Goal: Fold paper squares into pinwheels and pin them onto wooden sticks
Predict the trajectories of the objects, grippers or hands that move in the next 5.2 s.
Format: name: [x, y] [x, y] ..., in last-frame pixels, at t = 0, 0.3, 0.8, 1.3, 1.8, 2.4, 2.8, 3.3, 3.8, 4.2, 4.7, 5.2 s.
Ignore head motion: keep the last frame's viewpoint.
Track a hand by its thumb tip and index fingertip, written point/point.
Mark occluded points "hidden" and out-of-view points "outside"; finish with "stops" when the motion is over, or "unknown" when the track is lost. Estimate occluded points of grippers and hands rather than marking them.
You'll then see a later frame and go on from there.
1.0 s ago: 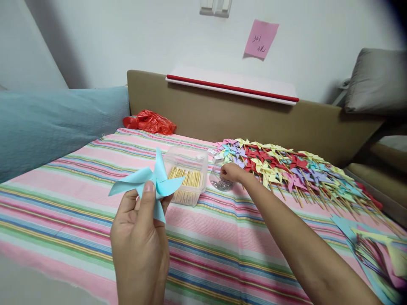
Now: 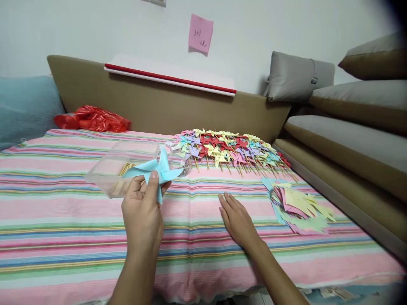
light blue paper pinwheel: [157, 171] [180, 177] [213, 189] [221, 190] [223, 192] [225, 192] [227, 194] [228, 197] [228, 205] [239, 188] [249, 178] [248, 177]
small metal thumbtack: hidden hidden [218, 199] [222, 197] [225, 198] [225, 198] [226, 198] [227, 197] [228, 197] hidden hidden hidden
left hand: [159, 171]/[156, 172] [181, 177]/[179, 182] [211, 190]/[208, 197] [221, 194]/[218, 199] [222, 199]/[223, 194] [222, 199]/[219, 202] [220, 200]/[223, 197] [217, 202]/[225, 200] [217, 205]/[226, 200] [186, 183]/[192, 179] unknown
right hand: [222, 209]/[218, 196] [226, 205]/[221, 200] [222, 200]/[221, 201] [228, 198]/[225, 198] [228, 199]/[228, 199] [229, 197]/[230, 181] [227, 198]/[224, 193] [228, 198]/[226, 194] [233, 205]/[233, 201] [238, 193]/[243, 184] [248, 181]/[249, 176] [248, 179]/[249, 176]

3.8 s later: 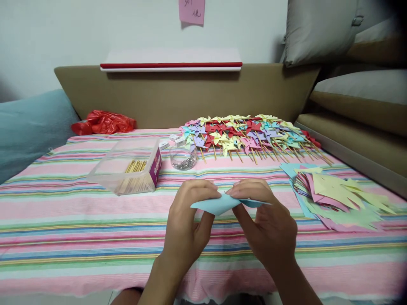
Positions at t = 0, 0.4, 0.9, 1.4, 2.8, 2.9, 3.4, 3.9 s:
light blue paper pinwheel: [226, 202] [241, 179] [259, 159] [259, 157] [370, 236] [374, 237] [351, 231] [327, 222]
thin wooden stick: hidden hidden hidden hidden [293, 222] [293, 222] [286, 219] [283, 215]
left hand: [214, 202]/[222, 197] [164, 180]/[178, 174] unknown
right hand: [233, 202]/[231, 198] [241, 186]/[247, 175] [256, 170]/[258, 164] [256, 167]/[259, 163] [313, 195]/[294, 209] [316, 195]/[298, 212] [313, 193]/[301, 205] [306, 195]/[291, 201]

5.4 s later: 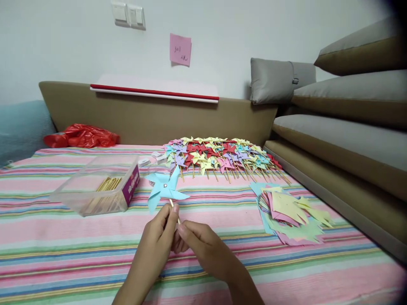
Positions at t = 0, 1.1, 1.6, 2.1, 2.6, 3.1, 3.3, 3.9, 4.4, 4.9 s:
light blue paper pinwheel: [165, 186] [234, 134] [237, 146] [234, 144] hidden hidden hidden hidden hidden hidden
thin wooden stick: [176, 213] [244, 147] hidden hidden hidden hidden hidden hidden hidden hidden
pale yellow pinwheel paper: [287, 206] [287, 206] [287, 206] [287, 206] [293, 205] [280, 182] [204, 199] [185, 209] [185, 207] [191, 209]
right hand: [178, 226]/[177, 251] [235, 146]/[237, 145] [238, 157]/[242, 156] [267, 182]/[273, 181] [287, 207]/[279, 204] [292, 180]/[278, 182] [224, 186]/[214, 186] [206, 216]/[204, 198] [196, 219]/[193, 221] [197, 216]/[200, 217]

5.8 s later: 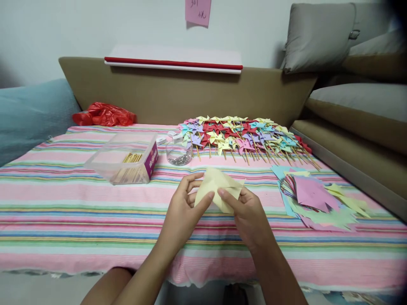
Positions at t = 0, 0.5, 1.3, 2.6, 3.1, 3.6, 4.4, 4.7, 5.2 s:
pale yellow pinwheel paper: [218, 188] [218, 180] [203, 179] [212, 180] [218, 186] [223, 182] [195, 177] [195, 178] [208, 181]
left hand: [215, 193]/[205, 176] [218, 187]/[214, 192] [202, 182]/[202, 188] [213, 187]/[211, 193] [212, 190]/[210, 198] [215, 192]/[208, 184] [190, 177]/[193, 178] [193, 179]/[195, 187] [207, 186]/[205, 198]
right hand: [221, 187]/[219, 181] [219, 183]/[217, 171] [211, 202]/[206, 201] [214, 191]/[234, 171] [215, 191]/[223, 174] [221, 185]/[218, 178] [209, 197]/[223, 171] [202, 200]/[197, 198] [213, 190]/[214, 191]

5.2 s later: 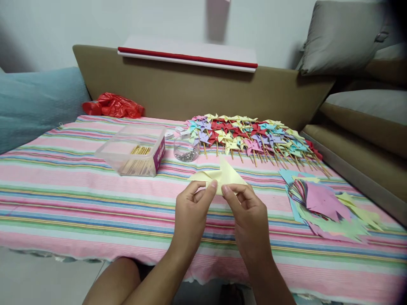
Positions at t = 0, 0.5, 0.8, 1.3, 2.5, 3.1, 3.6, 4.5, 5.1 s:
pale yellow pinwheel paper: [219, 178] [222, 179] [223, 179] [228, 186] [203, 177] [211, 178] [219, 180] [223, 180] [226, 183]
left hand: [219, 182]/[216, 194] [222, 184]/[218, 194] [220, 185]/[219, 195] [220, 189]/[221, 197] [203, 173]/[203, 179] [213, 178]/[212, 189] [221, 183]/[218, 194] [224, 184]/[217, 199] [224, 188]/[221, 192]
right hand: [225, 187]/[224, 188] [224, 186]/[224, 189] [224, 186]/[232, 185] [226, 189]/[223, 185] [228, 189]/[242, 168] [225, 190]/[223, 191] [225, 188]/[225, 192] [225, 186]/[238, 177] [227, 187]/[223, 185]

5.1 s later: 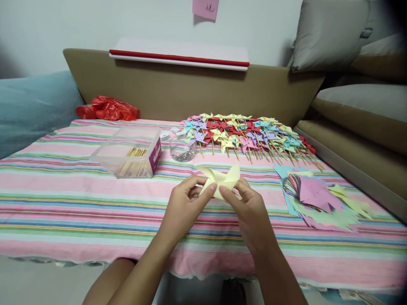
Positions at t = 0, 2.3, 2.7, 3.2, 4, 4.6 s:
pale yellow pinwheel paper: [219, 180] [105, 145] [105, 147] [109, 149] [108, 148] [176, 158]
left hand: [217, 185]/[215, 190] [106, 147]/[116, 150] [105, 149]/[117, 152] [108, 150]/[121, 155] [108, 150]/[120, 155] [174, 160]/[180, 169]
right hand: [221, 185]/[217, 183] [203, 111]/[201, 114] [182, 153]/[181, 153] [183, 157]/[185, 155] [180, 144]/[183, 147] [235, 183]/[236, 184]

